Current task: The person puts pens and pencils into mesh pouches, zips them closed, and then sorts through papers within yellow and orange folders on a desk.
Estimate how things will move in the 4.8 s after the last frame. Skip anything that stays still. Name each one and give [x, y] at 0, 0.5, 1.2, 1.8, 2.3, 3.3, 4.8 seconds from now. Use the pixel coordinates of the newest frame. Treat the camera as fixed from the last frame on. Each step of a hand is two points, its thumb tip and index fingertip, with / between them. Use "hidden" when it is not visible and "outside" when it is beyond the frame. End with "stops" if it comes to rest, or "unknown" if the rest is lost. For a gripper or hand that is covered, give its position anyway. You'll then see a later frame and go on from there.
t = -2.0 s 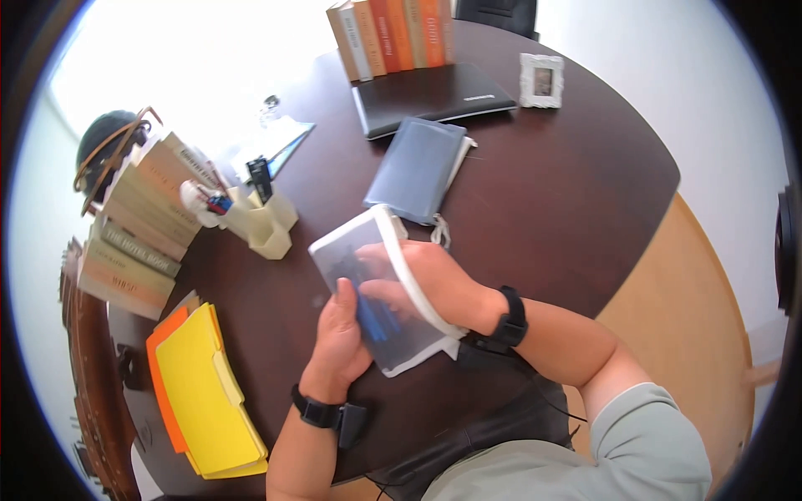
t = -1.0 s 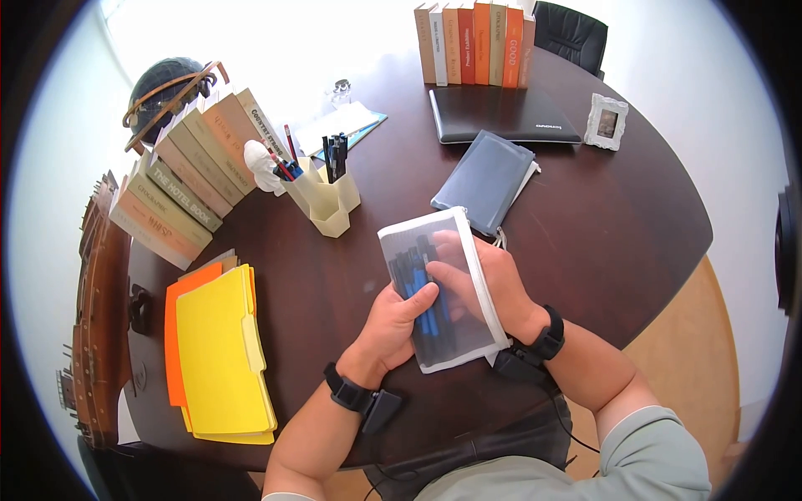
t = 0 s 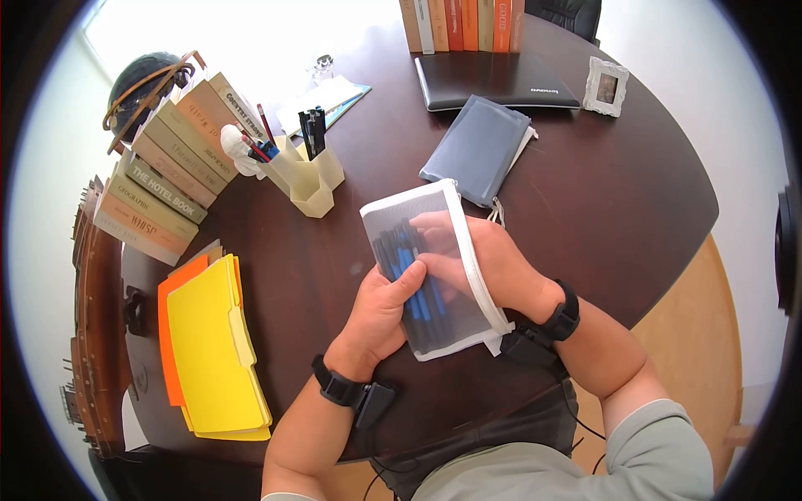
white mesh zip pouch: [434, 269] [429, 266] [428, 265] [429, 264] [423, 262] [408, 266] [394, 265]
small bunch of black and blue pens: hidden hidden hidden hidden [432, 244] [524, 135] [319, 173]
left hand: [419, 260]/[431, 247] [415, 258]/[430, 243] [414, 260]/[426, 241] [413, 260]/[428, 243] [408, 254]/[417, 232] [364, 239]/[407, 251] [342, 240]/[397, 251]
right hand: [429, 262]/[423, 224] [425, 258]/[432, 232] [424, 253]/[438, 221] [430, 257]/[432, 219] [429, 239]/[427, 212] [570, 118]/[559, 112] [448, 126]/[453, 113]

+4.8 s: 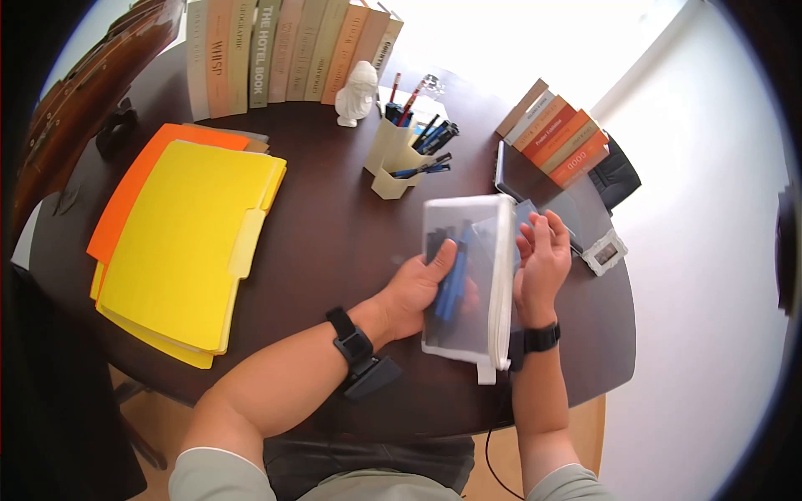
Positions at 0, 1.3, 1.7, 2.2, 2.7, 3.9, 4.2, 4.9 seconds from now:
bunch of blue pens: hidden [468, 298] [484, 298] [488, 302] [530, 282] [446, 145] [431, 143] [423, 149]
left hand: [448, 237]/[467, 271] [454, 255]/[476, 273] [448, 253]/[474, 266] [443, 250]/[469, 266] [435, 242]/[463, 252] [435, 242]/[462, 258] stops
right hand: [546, 220]/[546, 213] [471, 290]/[480, 262] [478, 285]/[495, 251] [492, 279]/[503, 264] [558, 260]/[564, 260] [463, 123]/[480, 126] [443, 122]/[459, 123] [434, 131]/[444, 136]

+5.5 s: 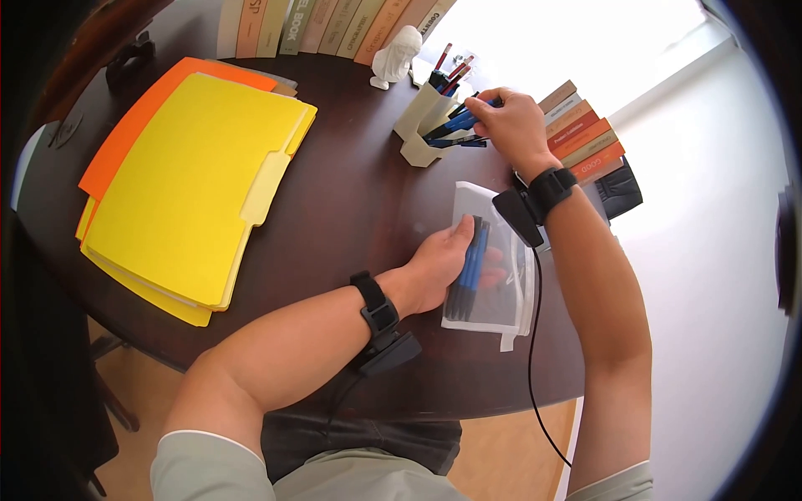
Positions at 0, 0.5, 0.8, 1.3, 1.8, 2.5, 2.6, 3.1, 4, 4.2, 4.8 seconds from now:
white mesh zip pouch: [489, 261] [488, 260] [489, 260] [488, 259] [485, 261] [486, 256] [489, 256] [488, 255] [493, 292] stops
bunch of blue pens: [461, 120] [456, 129] [457, 127] [459, 122] [457, 123] [456, 137] stops
bunch of blue and black pens: [469, 268] [469, 268] [469, 268] [468, 267] [468, 267] [468, 265] [468, 264] [466, 263] [482, 297] [479, 297] [489, 295]
left hand: [469, 216]/[489, 238] [469, 215]/[488, 239] [468, 215]/[488, 238] [468, 213]/[489, 237] [469, 214]/[494, 234] [467, 212]/[489, 232] [465, 212]/[487, 231] [464, 211]/[485, 226] [484, 249]/[500, 262] [486, 250]/[497, 258] [491, 244]/[501, 245]
right hand: [471, 100]/[477, 106] [458, 118]/[468, 118] [470, 117]/[480, 107] [500, 112]/[502, 106] [456, 149]/[477, 105] [553, 172]/[556, 160] [565, 207]/[561, 198] [528, 263]/[519, 256] [497, 292]/[493, 264] [494, 289]/[489, 263] [502, 289]/[484, 286]

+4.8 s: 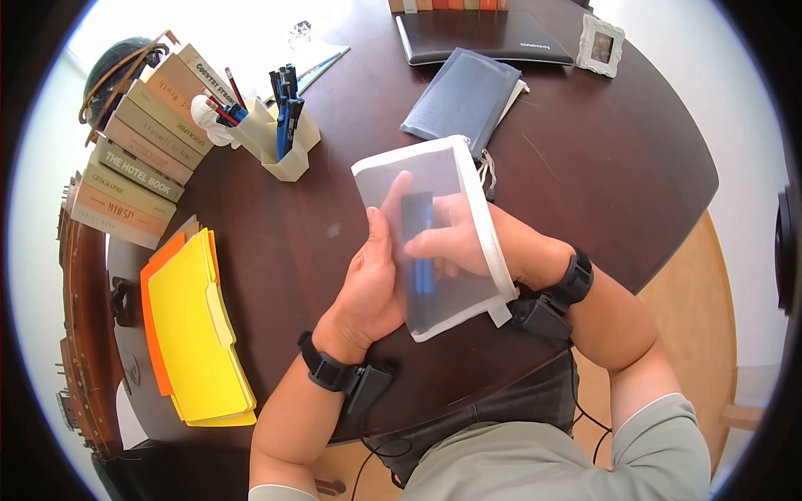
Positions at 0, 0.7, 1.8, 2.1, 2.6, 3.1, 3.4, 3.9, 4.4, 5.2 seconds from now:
white mesh zip pouch: [434, 235] [402, 215] [392, 214] stops
bunch of blue and black pens: [420, 256] [427, 191] [243, 117] [244, 130] [256, 123] [254, 125] [259, 123] [262, 120] [260, 116] [255, 116]
left hand: [368, 205]/[408, 177] [330, 203]/[366, 171] [326, 204]/[366, 171] [330, 204]/[378, 178] [327, 204]/[372, 177] stops
right hand: [417, 245]/[419, 240] [438, 159]/[433, 172] [223, 108]/[244, 95] [224, 126]/[245, 111] [237, 119]/[254, 97] [238, 119]/[249, 101] [244, 117]/[252, 96] [246, 114]/[254, 96] [244, 107]/[253, 94] [239, 113]/[245, 95]

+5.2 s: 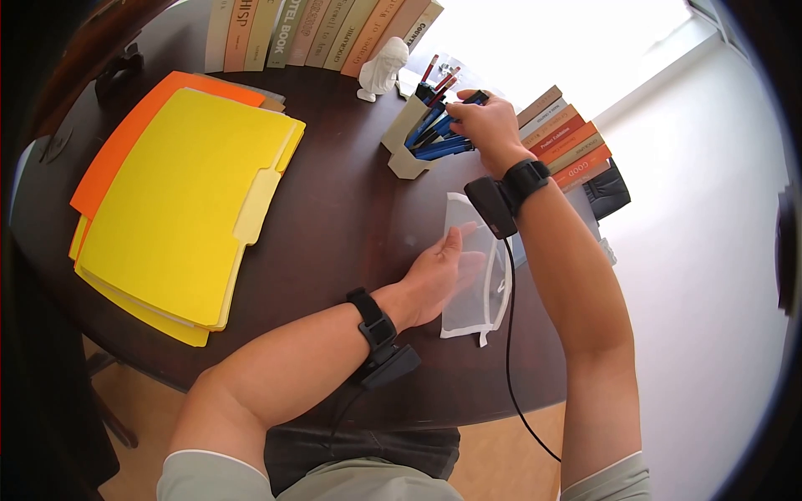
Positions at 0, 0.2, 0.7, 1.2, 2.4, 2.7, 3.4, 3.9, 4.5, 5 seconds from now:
right hand: [451, 109]/[456, 102] [446, 109]/[451, 100] [446, 108]/[443, 105] [474, 100]/[473, 112] [466, 102]/[474, 101] [459, 112]/[470, 106] [465, 110]/[477, 104] [441, 122]/[458, 104] [455, 112]/[455, 106] [475, 127]/[478, 122]

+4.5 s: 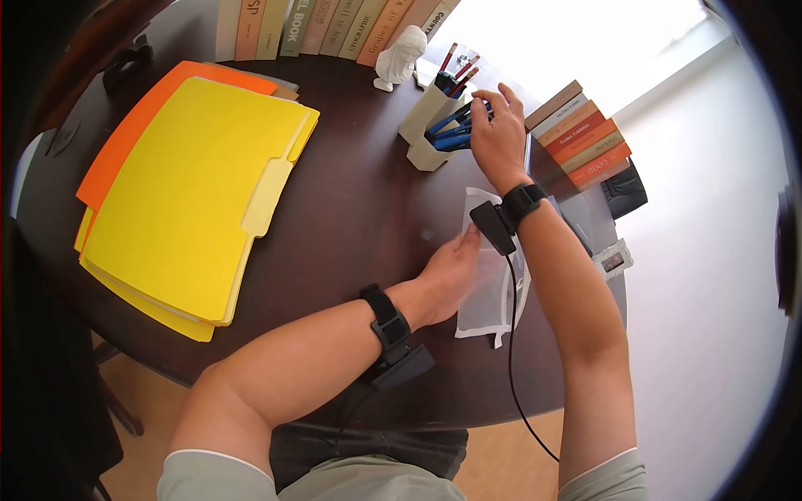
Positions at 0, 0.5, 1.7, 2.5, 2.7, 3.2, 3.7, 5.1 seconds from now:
left hand: [477, 222]/[492, 239] [477, 223]/[491, 230] [474, 219]/[491, 223] [485, 223]/[492, 225] [479, 222]/[491, 237] [484, 226]/[485, 222] [490, 229]/[494, 227] [482, 227]/[488, 234]
right hand: [477, 103]/[476, 97] [497, 119]/[500, 114] [567, 236]/[569, 226] [533, 284]/[536, 271] [533, 287]/[539, 277] [527, 281]/[528, 271] [511, 284]/[515, 268] [520, 281]/[537, 253]

